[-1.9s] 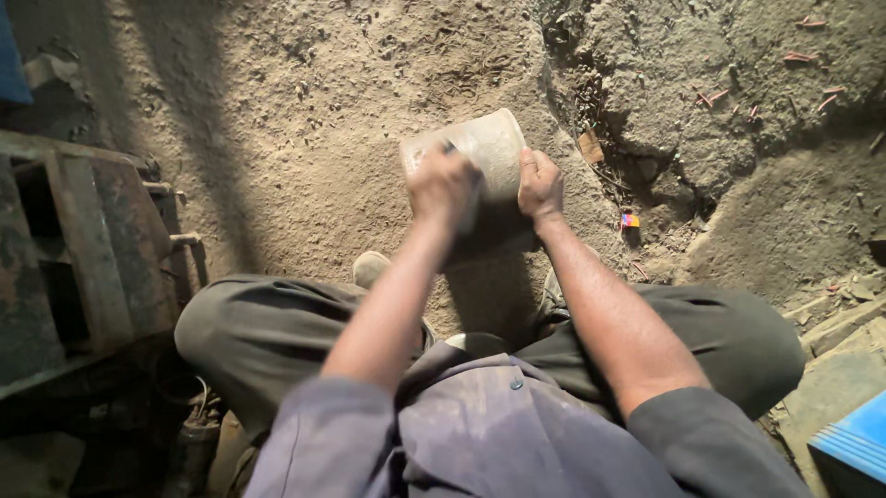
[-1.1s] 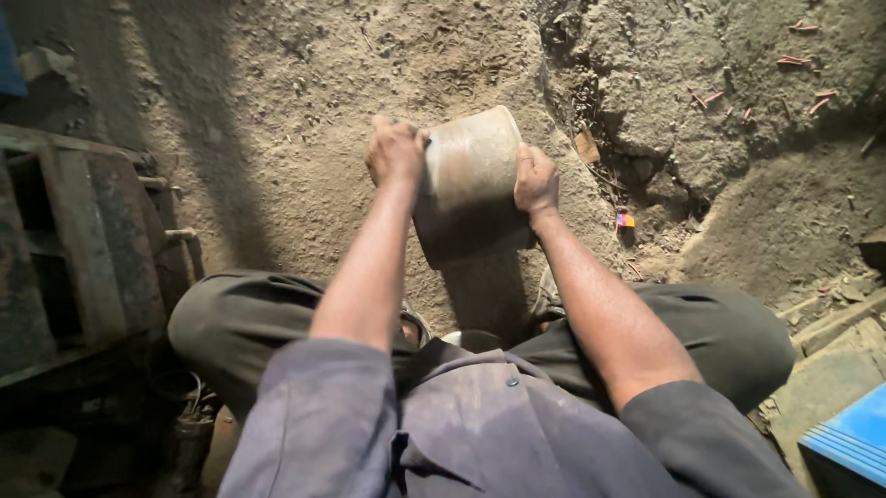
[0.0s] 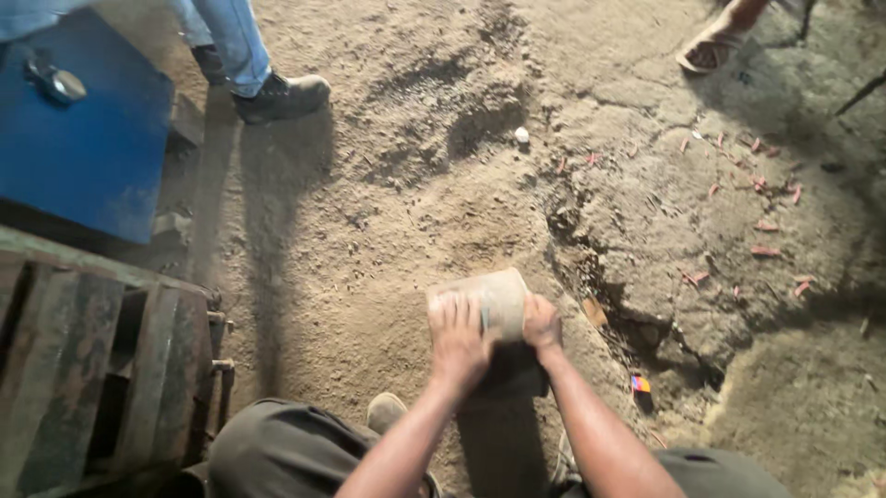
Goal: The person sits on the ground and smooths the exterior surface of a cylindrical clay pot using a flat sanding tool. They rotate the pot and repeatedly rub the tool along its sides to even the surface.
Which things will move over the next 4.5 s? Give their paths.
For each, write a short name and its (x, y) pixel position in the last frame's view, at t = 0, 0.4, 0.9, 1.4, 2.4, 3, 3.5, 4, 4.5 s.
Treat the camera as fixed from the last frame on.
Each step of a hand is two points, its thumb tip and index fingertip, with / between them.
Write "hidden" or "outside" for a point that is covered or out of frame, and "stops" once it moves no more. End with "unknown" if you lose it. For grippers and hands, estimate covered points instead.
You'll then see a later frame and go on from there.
cylindrical pot: (485, 318) (499, 326) (498, 318) (502, 316) (503, 316) (496, 317) (493, 317) stops
flat gray sanding pad: (483, 321) (485, 316) (485, 315) (479, 320) (484, 322) (478, 333) (465, 309) (449, 305) (456, 310)
left hand: (494, 323)/(477, 296) (494, 300)/(472, 283) (479, 309)/(469, 294) (474, 305)/(453, 286) (470, 295)/(459, 291) (496, 321)/(454, 299) (469, 321)/(468, 302) (462, 319)/(445, 306) (461, 322)/(447, 299)
right hand: (542, 304)/(538, 307) (538, 291)/(537, 306) (539, 289)/(537, 303) (536, 286)/(535, 303) (533, 286)/(532, 304) (533, 292)/(528, 310) stops

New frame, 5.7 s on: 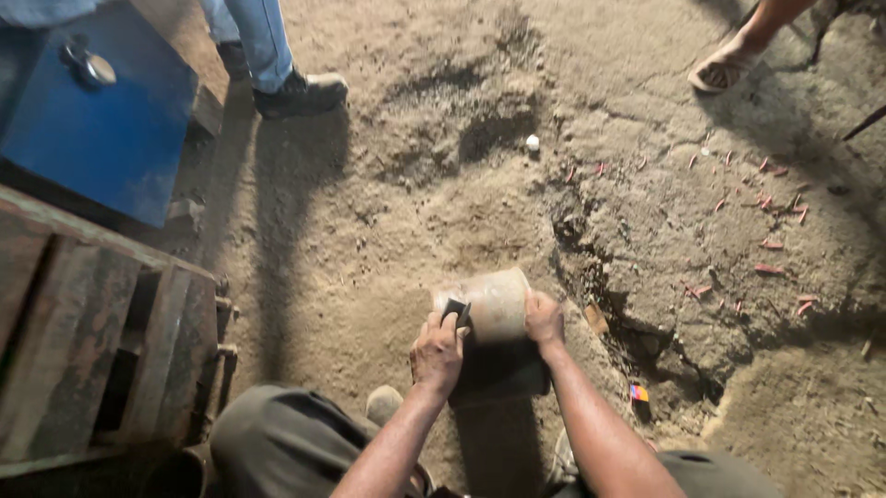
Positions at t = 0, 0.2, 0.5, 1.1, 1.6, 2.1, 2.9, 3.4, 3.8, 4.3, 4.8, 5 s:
flat gray sanding pad: (455, 313) (453, 325) (441, 295) (469, 341) (476, 331) (510, 316) (525, 322) (523, 319) hidden hidden hidden (516, 310)
left hand: (463, 336)/(453, 319) (453, 325)/(433, 297) (443, 299)/(439, 295) (461, 330)/(456, 313) (463, 323)/(461, 314) (504, 323)/(502, 310) (520, 307)/(514, 293) (518, 294)/(517, 300) (511, 282)/(511, 292) (503, 275)/(504, 279) (507, 282)/(508, 288) (508, 291)/(508, 298)
right hand: (531, 287)/(528, 302) (530, 286)/(530, 294) (532, 288)/(530, 303) (532, 285)/(532, 302) (532, 292)/(531, 310) (539, 297)/(531, 314) (541, 318)/(540, 308) (545, 313)/(541, 317) (543, 317)/(537, 319) (537, 325)/(538, 316) (539, 323)/(533, 325) (535, 323)/(532, 324)

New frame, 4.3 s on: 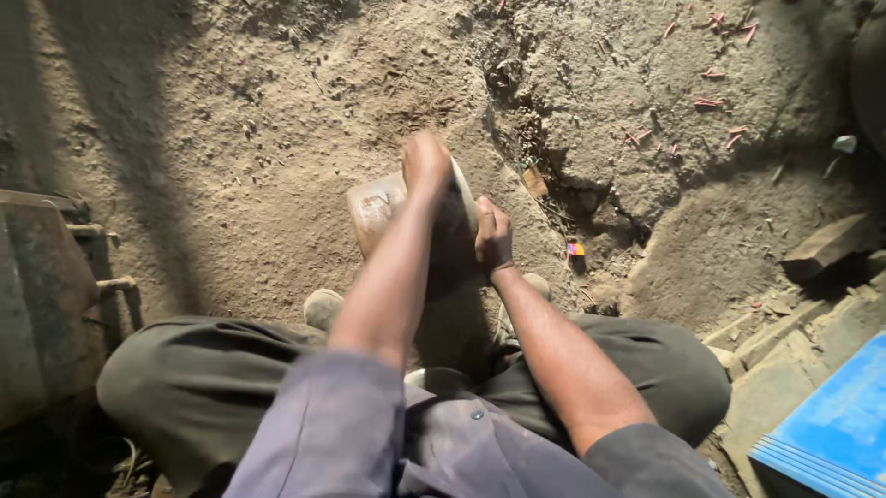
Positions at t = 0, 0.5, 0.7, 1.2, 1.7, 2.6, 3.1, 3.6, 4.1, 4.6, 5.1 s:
cylindrical pot: (410, 221) (408, 219) (411, 210) (409, 212) (417, 215) (418, 213) (421, 204) (420, 209) stops
flat gray sanding pad: hidden hidden (454, 192) (442, 161) (427, 165) (454, 208) (408, 216) (421, 225) (406, 193) (421, 194) (415, 191)
left hand: (433, 148)/(435, 152) (439, 158)/(442, 164) (441, 172)/(443, 178) (441, 173)/(440, 171) (419, 170)/(422, 165) (430, 210)/(432, 195) (412, 222)/(400, 203) (433, 236)/(405, 202) (429, 204)/(399, 191) (424, 214)/(412, 182) (426, 204)/(401, 202)
right hand: (479, 204)/(479, 192) (481, 202)/(475, 203) (477, 204)/(473, 202) (485, 200)/(480, 194) (486, 195)/(477, 202) (488, 189)/(482, 203) (488, 188)/(483, 202) (486, 185)/(480, 201) stops

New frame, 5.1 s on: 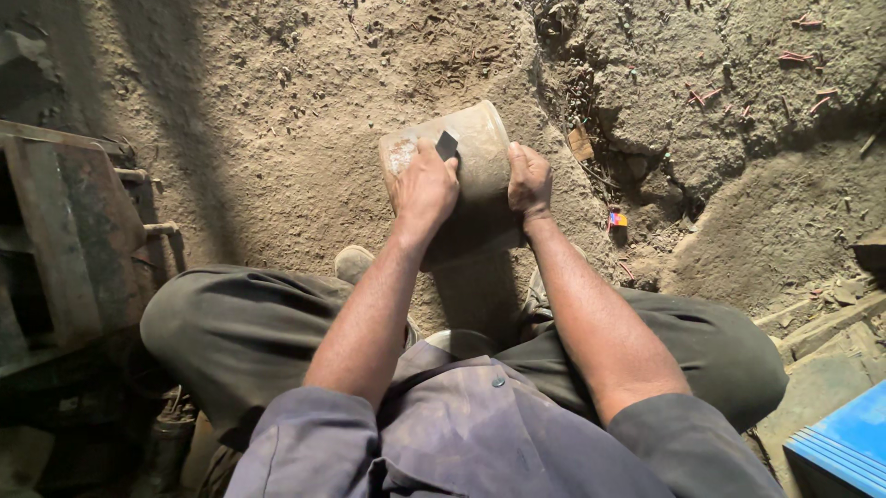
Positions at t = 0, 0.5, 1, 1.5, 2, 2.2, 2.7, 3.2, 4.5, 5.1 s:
flat gray sanding pad: (446, 147) (448, 178) (462, 166) hidden hidden hidden hidden hidden (399, 122) hidden
left hand: (456, 162)/(430, 157) (454, 173)/(437, 155) (460, 141)/(447, 134) (456, 134)/(448, 135) (454, 122)/(453, 128) (464, 128)/(463, 133) (449, 141)/(446, 136) (437, 126)/(437, 128) (413, 139)/(400, 138) (412, 156)/(402, 144)
right hand: (518, 145)/(513, 168) (516, 149)/(513, 172) (518, 154)/(514, 176) (521, 161)/(517, 181) (522, 163)/(516, 180) (522, 161)/(516, 181) (521, 159)/(516, 179) (522, 156)/(517, 175) (516, 148)/(514, 166) (510, 157)/(504, 168)

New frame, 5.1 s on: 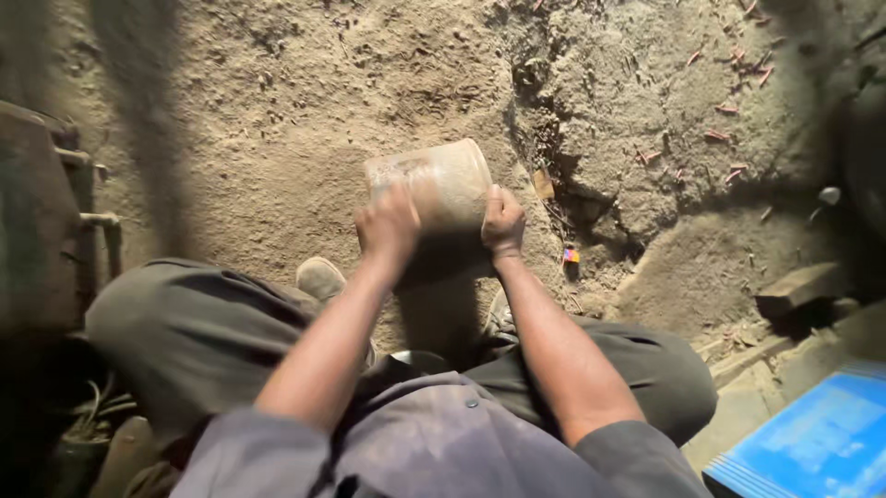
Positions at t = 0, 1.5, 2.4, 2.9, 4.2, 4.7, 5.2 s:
cylindrical pot: (433, 201) (433, 175) (441, 175) (421, 187) (455, 181) (377, 183) (446, 160)
flat gray sanding pad: hidden hidden hidden (257, 213) (176, 263) stops
left hand: (394, 178)/(384, 164) (398, 165)/(395, 164) (425, 147)/(428, 136) (302, 150)/(304, 138) unknown
right hand: (486, 189)/(478, 199) (496, 167)/(480, 181) (499, 166)/(486, 181) (497, 151)/(487, 157) (500, 133)/(487, 137) (473, 144)/(477, 145) (496, 129)/(499, 147)

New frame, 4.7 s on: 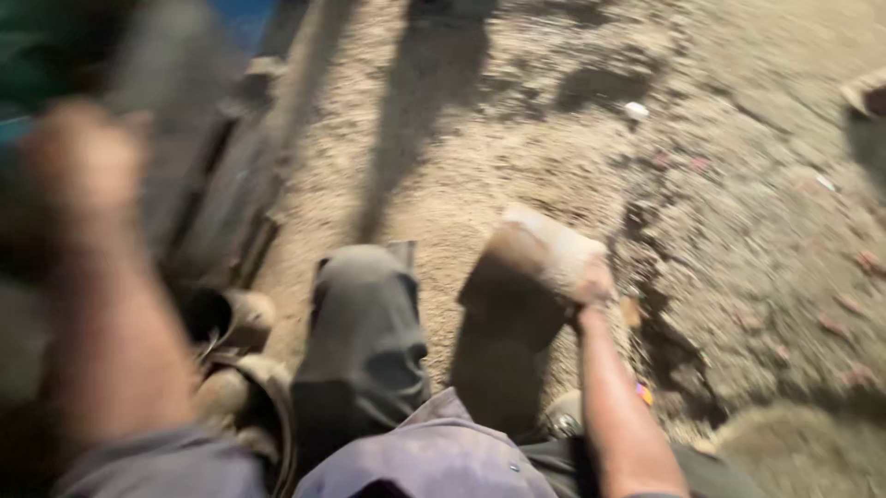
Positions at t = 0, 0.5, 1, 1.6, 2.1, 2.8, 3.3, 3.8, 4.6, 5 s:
cylindrical pot: (529, 270) (593, 278) (621, 291) (617, 297) (621, 292) (631, 296) (609, 303) (573, 292) (603, 326) (586, 340)
rusty metal drawer: (159, 76) (345, 94) (345, 94) (345, 94) (345, 94) (345, 94) (345, 94) (323, 152) (383, 208) (383, 208)
brown sandpaper strip: hidden hidden hidden (370, 68) (374, 66) (399, 76) (358, 64) (489, 191) (654, 352) (667, 333)
left hand: (198, 83)/(159, 91) (308, 118)/(270, 94) (314, 77)/(308, 61) (355, 89)/(358, 85) (363, 72)/(371, 61) (366, 94)/(364, 91) (331, 80)/(336, 70) (431, 76)/(436, 87) (671, 330)/(665, 337) (585, 319)/(551, 276)
right hand: (625, 273)/(622, 278) (649, 269)/(641, 287) (672, 285)/(664, 299) (679, 279)/(674, 289) (673, 290)/(666, 300) (686, 282)/(678, 293) (665, 305)/(666, 312) (663, 293)/(663, 296) (680, 363)/(653, 362) (684, 361)/(661, 366)

